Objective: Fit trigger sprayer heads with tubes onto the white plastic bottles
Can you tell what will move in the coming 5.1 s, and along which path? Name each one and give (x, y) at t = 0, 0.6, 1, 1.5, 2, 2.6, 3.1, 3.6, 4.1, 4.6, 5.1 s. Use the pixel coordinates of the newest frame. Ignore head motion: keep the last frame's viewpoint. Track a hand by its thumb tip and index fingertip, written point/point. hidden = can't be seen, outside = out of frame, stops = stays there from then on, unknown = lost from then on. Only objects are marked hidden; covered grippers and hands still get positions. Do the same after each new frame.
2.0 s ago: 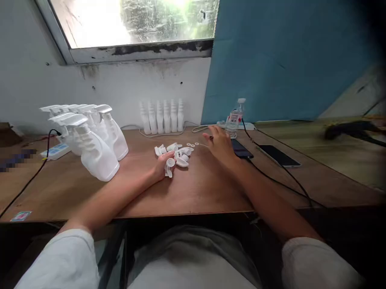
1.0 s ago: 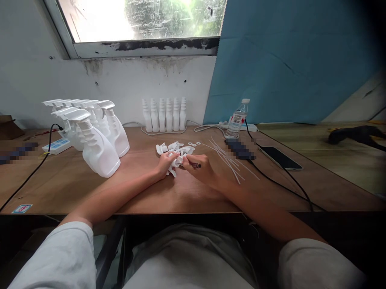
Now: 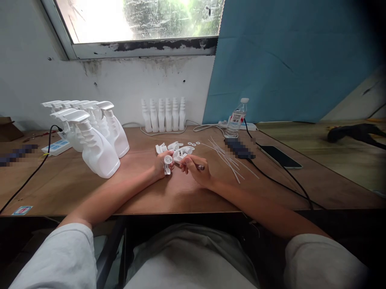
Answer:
small metal screwdriver: (192, 165) (193, 157) (194, 155) (189, 151) (200, 153) (199, 152) (199, 152) (198, 152) (200, 149) (205, 141) (200, 140)
white trigger sprayer head: (168, 164) (167, 163) (168, 163) (170, 165) (168, 162) (152, 155) stops
left hand: (173, 152)/(170, 158) (173, 151)/(171, 159) (174, 152)/(174, 158) (177, 153)/(177, 158) (172, 148)/(169, 155) (154, 145)/(152, 143) (153, 145)/(153, 145) (153, 145)/(153, 145) (154, 143)/(155, 143) (58, 71)/(52, 65) (76, 110)/(65, 106)
right hand: (186, 158)/(181, 166) (190, 150)/(182, 157) (189, 148)/(183, 157) (191, 143)/(185, 146) (204, 145)/(204, 145) (203, 146)/(203, 148) (202, 147)/(201, 147) (201, 149)/(200, 148) (202, 148)/(201, 146) (209, 138)/(205, 135) (209, 136)/(202, 135)

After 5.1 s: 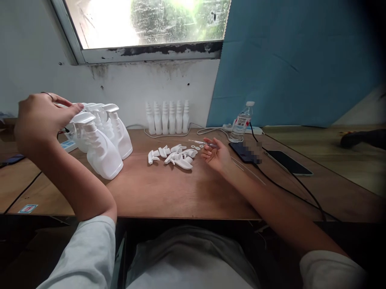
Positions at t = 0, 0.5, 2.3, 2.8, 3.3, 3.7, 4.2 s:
small metal screwdriver: (204, 144) (210, 133) hidden hidden hidden (218, 96) (197, 104)
white plastic bottle: (103, 155) (106, 157) (175, 138) (189, 124) stops
white trigger sprayer head: (84, 119) (104, 111) hidden hidden hidden (195, 94) (179, 98)
left hand: (82, 112)/(72, 108) (102, 112)/(98, 97) (170, 130)/(172, 134) (195, 131)/(190, 125) (195, 117)/(190, 115) (199, 80)/(198, 90) (185, 96)/(184, 96)
right hand: (212, 139)/(206, 139) (203, 124)/(198, 131) unknown

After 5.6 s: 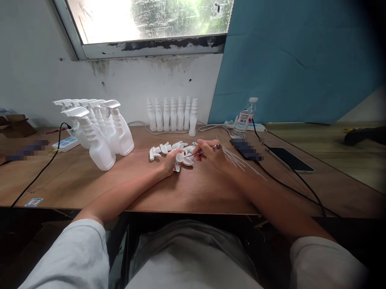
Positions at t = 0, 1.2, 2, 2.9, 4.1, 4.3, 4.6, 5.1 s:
small metal screwdriver: (206, 150) (205, 160) (200, 161) (194, 171) (214, 143) (214, 143) (213, 143) (202, 137)
white trigger sprayer head: hidden (181, 161) (175, 160) (178, 162) (181, 170) stops
white plastic bottle: (100, 148) (100, 148) (100, 148) (100, 148) (100, 148) (100, 148) (100, 148) (126, 157)
white trigger sprayer head: (77, 112) (77, 112) (77, 112) (77, 112) (77, 112) (77, 112) (77, 112) (133, 114)
right hand: (198, 140)/(195, 155) (196, 161)/(197, 168) (193, 160)/(194, 165) (187, 162)/(184, 165) (208, 132)/(204, 142) (209, 132)/(204, 142) (206, 133)/(202, 143) (196, 130)/(191, 139)

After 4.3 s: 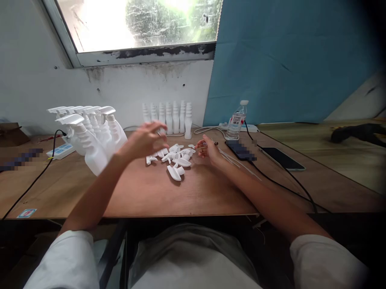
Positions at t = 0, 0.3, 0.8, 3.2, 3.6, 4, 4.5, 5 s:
small metal screwdriver: (209, 144) (208, 145) (196, 140) (194, 74) (320, 44) (291, 69) (213, 118) (196, 143)
white plastic bottle: (95, 156) (95, 156) (121, 161) (162, 122) (173, 122) (178, 123) (179, 126) (179, 126)
white trigger sprayer head: (72, 120) (72, 120) (127, 119) (226, 79) (340, 27) (295, 30) (195, 112) (176, 153)
thin white dip tube: hidden hidden hidden (201, 90) (250, 89) (241, 112) (210, 154) (212, 168)
left hand: (166, 146)/(164, 142) (75, 103)/(56, 91) (126, 119)/(123, 112) (172, 124)/(180, 131) unknown
right hand: (203, 134)/(199, 144) (201, 135)/(198, 145) (190, 133)/(186, 142) (230, 85)/(218, 70) (353, 36)/(365, 14) (290, 33)/(269, 44) (196, 114)/(205, 123) (185, 141)/(189, 151)

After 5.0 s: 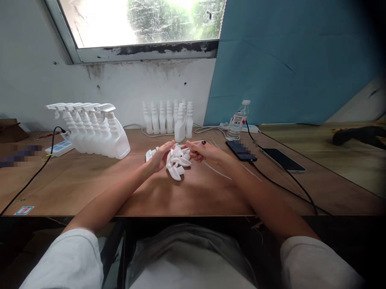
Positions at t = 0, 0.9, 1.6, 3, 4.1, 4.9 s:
small metal screwdriver: (197, 143) (190, 164) (197, 158) (195, 155) (189, 154) (204, 144)
white trigger sprayer head: (176, 153) (171, 159) (169, 162) (167, 161) (168, 165) (159, 158)
left hand: (175, 141)/(175, 148) (172, 146)/(168, 155) (174, 148)/(171, 156) (174, 149)/(171, 156) (181, 156)/(175, 162) (167, 151)/(168, 150)
right hand: (185, 141)/(189, 150) (178, 161)/(186, 163) (181, 154)/(190, 159) (182, 152)/(187, 157) (180, 150)/(182, 156) (196, 142)/(197, 143)

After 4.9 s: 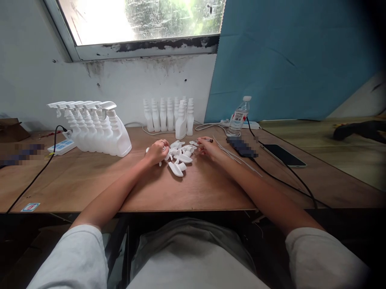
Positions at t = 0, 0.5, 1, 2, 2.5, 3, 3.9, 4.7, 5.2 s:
small metal screwdriver: (205, 141) (204, 142) (204, 140) hidden hidden hidden hidden (201, 151) (217, 138)
white trigger sprayer head: (160, 156) (165, 167) (165, 167) (165, 167) (165, 167) (165, 167) (165, 167) (165, 167) hidden
white plastic bottle: (119, 135) (121, 137) (123, 138) (195, 143) (188, 137) (196, 163) (172, 123) stops
white trigger sprayer head: (107, 106) (113, 107) (118, 107) (225, 111) (244, 107) (369, 92) (213, 125) (185, 151) (175, 158)
thin white dip tube: hidden hidden hidden hidden hidden (296, 107) (228, 164) (220, 168) (223, 165)
right hand: (197, 139)/(198, 140) (194, 140)/(195, 142) (198, 132)/(192, 137) (215, 117)/(216, 125) (235, 116)/(221, 110) (248, 102)/(241, 106) (213, 126)/(213, 134) (193, 152)/(194, 157) (209, 133)/(201, 136)

